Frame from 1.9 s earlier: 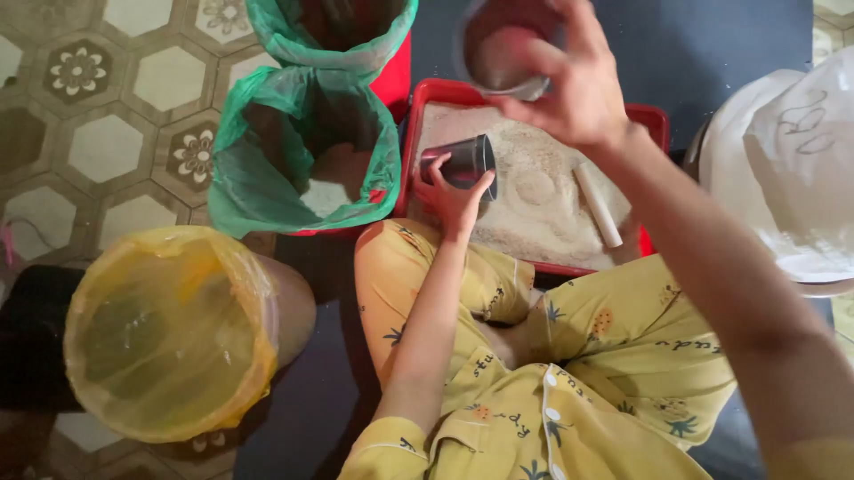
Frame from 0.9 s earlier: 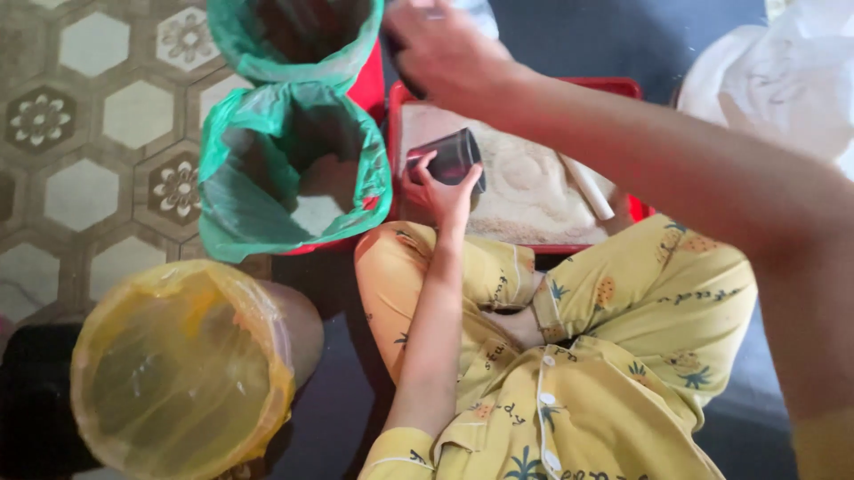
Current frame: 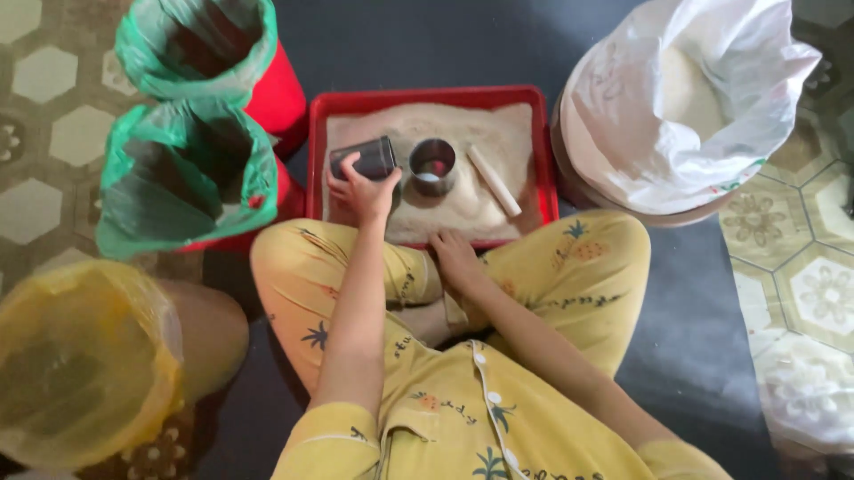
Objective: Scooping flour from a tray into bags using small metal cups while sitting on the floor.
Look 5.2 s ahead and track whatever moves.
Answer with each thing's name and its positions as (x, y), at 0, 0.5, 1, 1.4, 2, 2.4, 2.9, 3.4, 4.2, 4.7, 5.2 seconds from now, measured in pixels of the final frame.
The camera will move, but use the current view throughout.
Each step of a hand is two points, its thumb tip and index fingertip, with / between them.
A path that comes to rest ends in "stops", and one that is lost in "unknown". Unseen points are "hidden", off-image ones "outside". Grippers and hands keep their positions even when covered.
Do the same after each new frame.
large dark metal cup: (363, 161) (370, 164) (375, 161) (366, 180) (367, 190) (366, 189) (368, 186) (369, 188) (414, 176) (388, 181) (414, 170)
small shiny metal cup: (432, 167) (432, 167) (432, 167) (432, 167) (432, 167) (432, 167) (432, 167) (438, 181) (475, 197) (480, 187) (477, 179)
left hand: (400, 171)/(358, 157) (405, 177)/(360, 154) (411, 176)/(365, 150) (403, 194)/(357, 174) (403, 205)/(357, 180) (403, 206)/(357, 181) (405, 207)/(359, 181) (403, 208)/(359, 182) (447, 190)/(406, 165) (421, 200)/(385, 168) (416, 165)/(377, 167)
right hand: (432, 250)/(430, 241) (447, 252)/(435, 238) (448, 249)/(441, 240) (448, 258)/(438, 254) (445, 264)/(442, 256) (436, 274)/(443, 264) (448, 369)/(455, 353) (436, 215)/(440, 179) (498, 188)/(496, 192) (488, 186)/(492, 195) (501, 166)/(496, 183)

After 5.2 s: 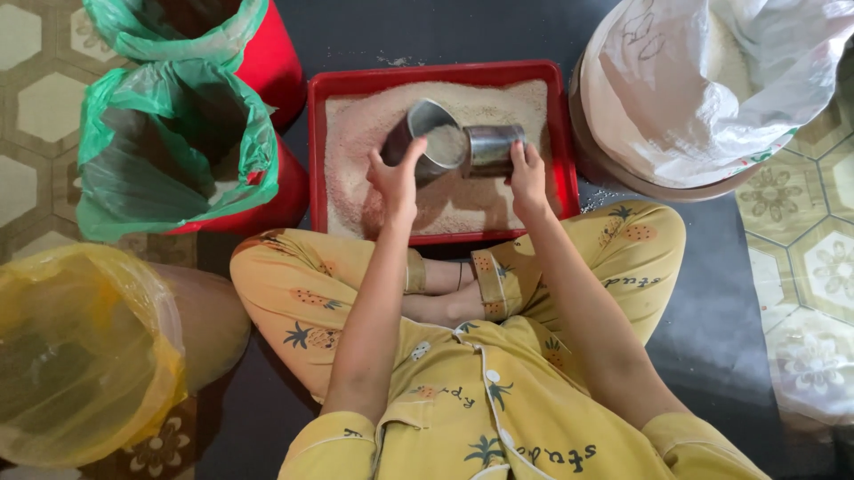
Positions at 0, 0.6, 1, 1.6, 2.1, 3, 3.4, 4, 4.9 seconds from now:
large dark metal cup: (426, 141) (381, 115) (413, 98) (397, 90) (373, 169) (373, 167) (373, 167) (369, 164) (375, 182)
small shiny metal cup: (494, 151) (442, 142) (450, 152) (450, 152) (450, 152) (446, 149) (449, 142) (436, 110) (194, 46)
pale leveling tube: (517, 173) (517, 173) (517, 173) (513, 154) (439, 142) (510, 182) stops
left hand: (428, 135)/(387, 138) (409, 119)/(352, 100) (450, 138)/(412, 83) (440, 120)/(390, 74) (391, 175)/(340, 168) (398, 172)/(346, 166) (402, 172)/(348, 165) (400, 168)/(345, 161) (405, 179)/(352, 169)
right hand: (517, 138)/(511, 156) (430, 169)/(437, 168) (489, 165)/(508, 148) (518, 179)/(530, 171) (460, 151)/(458, 140) (440, 177)/(459, 148) (439, 152)/(471, 144) (456, 93)/(477, 96) (214, 89)/(176, 86)

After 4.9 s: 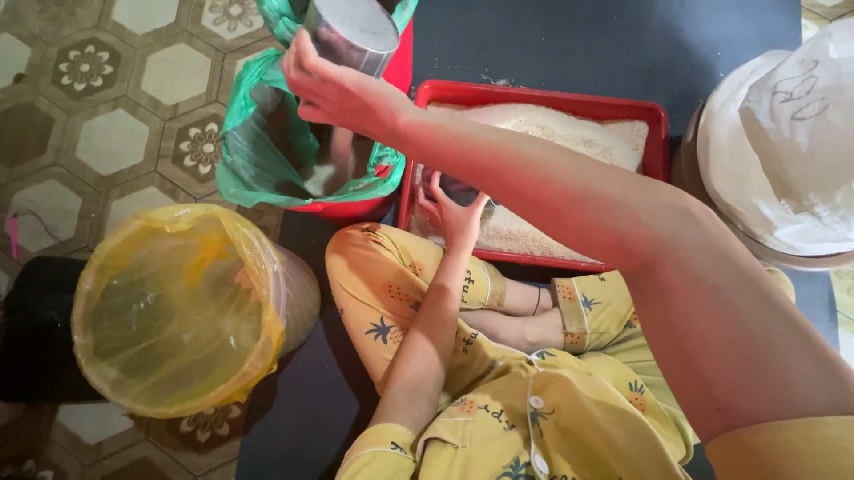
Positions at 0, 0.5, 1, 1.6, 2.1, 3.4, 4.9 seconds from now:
large dark metal cup: (459, 188) (468, 175) (472, 170) (528, 149) (527, 111) (447, 173) (451, 173)
small shiny metal cup: (351, 35) (536, 96) (617, 171) (599, 168) (541, 166) (529, 175) (532, 159)
pale leveling tube: (594, 211) (594, 211) (594, 211) (594, 211) (594, 211) (606, 178) (622, 191)
left hand: (489, 190)/(439, 172) (493, 188)/(443, 170) (508, 186)/(460, 158) (529, 142)/(482, 149) (553, 139)/(513, 90) (480, 192)/(442, 163) (486, 191)/(448, 159)
right hand: (347, 77)/(315, 69) (536, 121)/(540, 87) (624, 180)/(627, 185) (625, 173)/(618, 172) (533, 194)/(534, 183) (585, 185)/(593, 176) (504, 177)/(554, 132)

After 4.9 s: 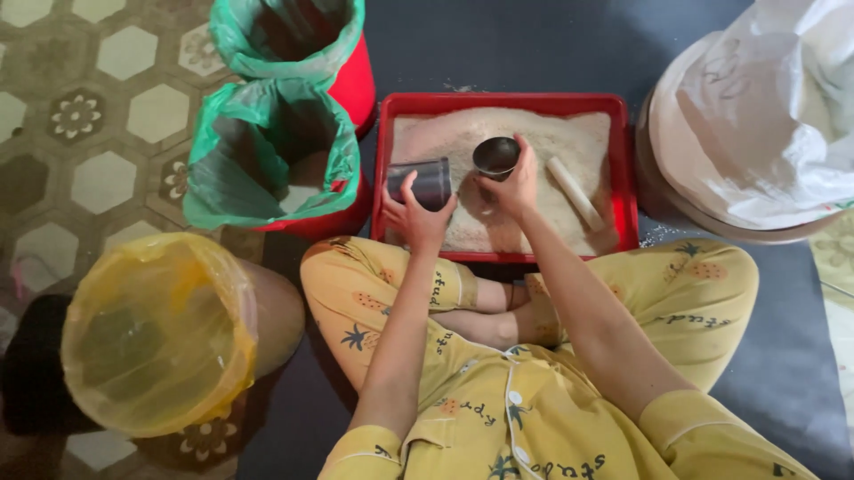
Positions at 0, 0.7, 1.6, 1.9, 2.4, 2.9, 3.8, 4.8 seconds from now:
large dark metal cup: (419, 184) (415, 190) (430, 180) (428, 179) (488, 160) (466, 136) (492, 106) (425, 162)
small shiny metal cup: (496, 161) (322, 48) (534, 182) (545, 179) (551, 183) (544, 136) (506, 171) (506, 171)
pale leveling tube: (575, 193) (575, 193) (575, 193) (575, 193) (575, 193) (575, 193) (564, 172) (497, 169)
left hand: (455, 197)/(414, 171) (458, 200)/(414, 180) (465, 197)/(425, 169) (464, 195)/(424, 169) (521, 177)/(483, 148) (470, 127)/(429, 128) (514, 151)/(501, 93) (433, 168)/(389, 164)
right hand: (474, 182)/(515, 133) (320, 82)/(262, 74) (518, 173)/(552, 164) (559, 168)/(565, 182) (567, 168)/(566, 181) (551, 141)/(549, 146) (560, 201)/(578, 187) (510, 190)/(514, 175)

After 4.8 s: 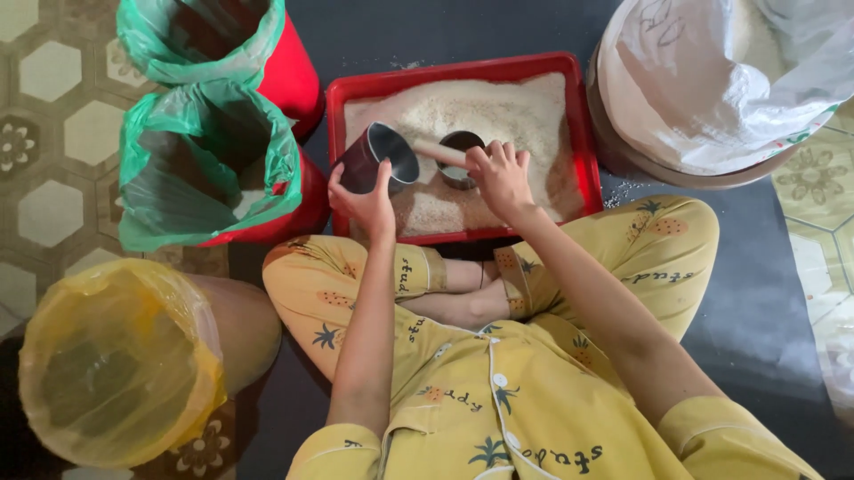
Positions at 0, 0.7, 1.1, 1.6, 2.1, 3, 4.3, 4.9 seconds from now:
large dark metal cup: (378, 157) (371, 175) (369, 176) (372, 177) (373, 183) (375, 163) (383, 110) (414, 93)
small shiny metal cup: (460, 160) (452, 161) (453, 142) (250, 62) (191, 58) (504, 153) (445, 158) (452, 162)
pale leveling tube: (451, 156) (521, 164) stops
left hand: (387, 163)/(342, 164) (407, 186)/(362, 170) (408, 188)/(361, 171) (413, 187)/(365, 171) (414, 188)/(366, 171) (409, 174)/(361, 156) (403, 111)/(340, 98) (451, 142)/(421, 87)
right hand: (471, 174)/(472, 159) (447, 190)/(484, 140) (427, 161)/(479, 120) (281, 98)/(198, 37) (198, 102)/(139, 101) (524, 146)/(529, 160) (443, 183)/(450, 179) (481, 174)/(486, 153)

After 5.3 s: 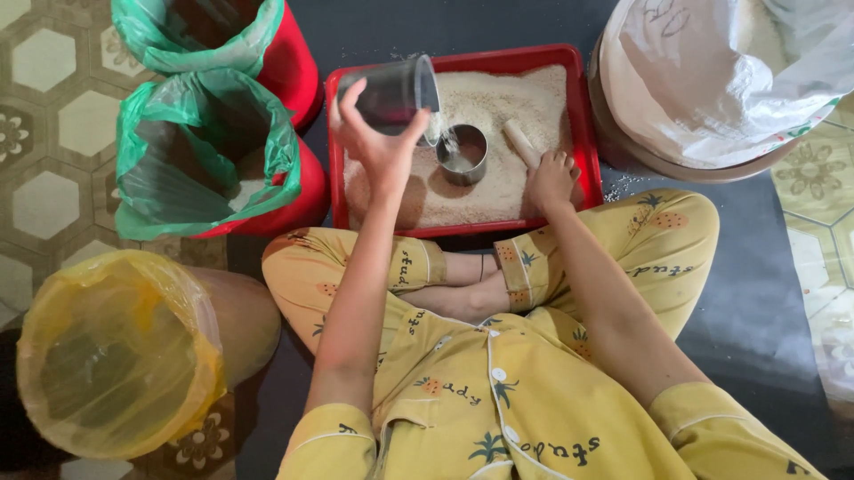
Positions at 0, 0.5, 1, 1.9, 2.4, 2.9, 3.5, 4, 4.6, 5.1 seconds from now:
large dark metal cup: (392, 96) (379, 161) (381, 159) (388, 160) (385, 165) (401, 136) (383, 161) (396, 149) (437, 142) (404, 92)
small shiny metal cup: (462, 153) (462, 153) (462, 153) (468, 138) (271, 40) (244, 96) (460, 140) (507, 157) (504, 157) (475, 127)
pale leveling tube: (526, 148) (472, 136) (491, 148) (534, 160) stops
left hand: (424, 115)/(364, 85) (418, 176)/(374, 154) (422, 173)/(378, 150) (428, 173)/(380, 149) (425, 173)/(377, 153) (420, 174)/(377, 163) (423, 175)/(378, 152) (433, 174)/(400, 141) (465, 152)/(423, 135) (424, 97)/(368, 86)
right hand: (533, 169)/(548, 158) (476, 145)/(475, 125) (507, 167)/(509, 146) (449, 156)/(495, 108) (283, 73)/(212, 59) (265, 129)/(224, 138) (458, 176)/(473, 107) (512, 159)/(524, 165) (526, 149)/(528, 158) (468, 148)/(473, 149)

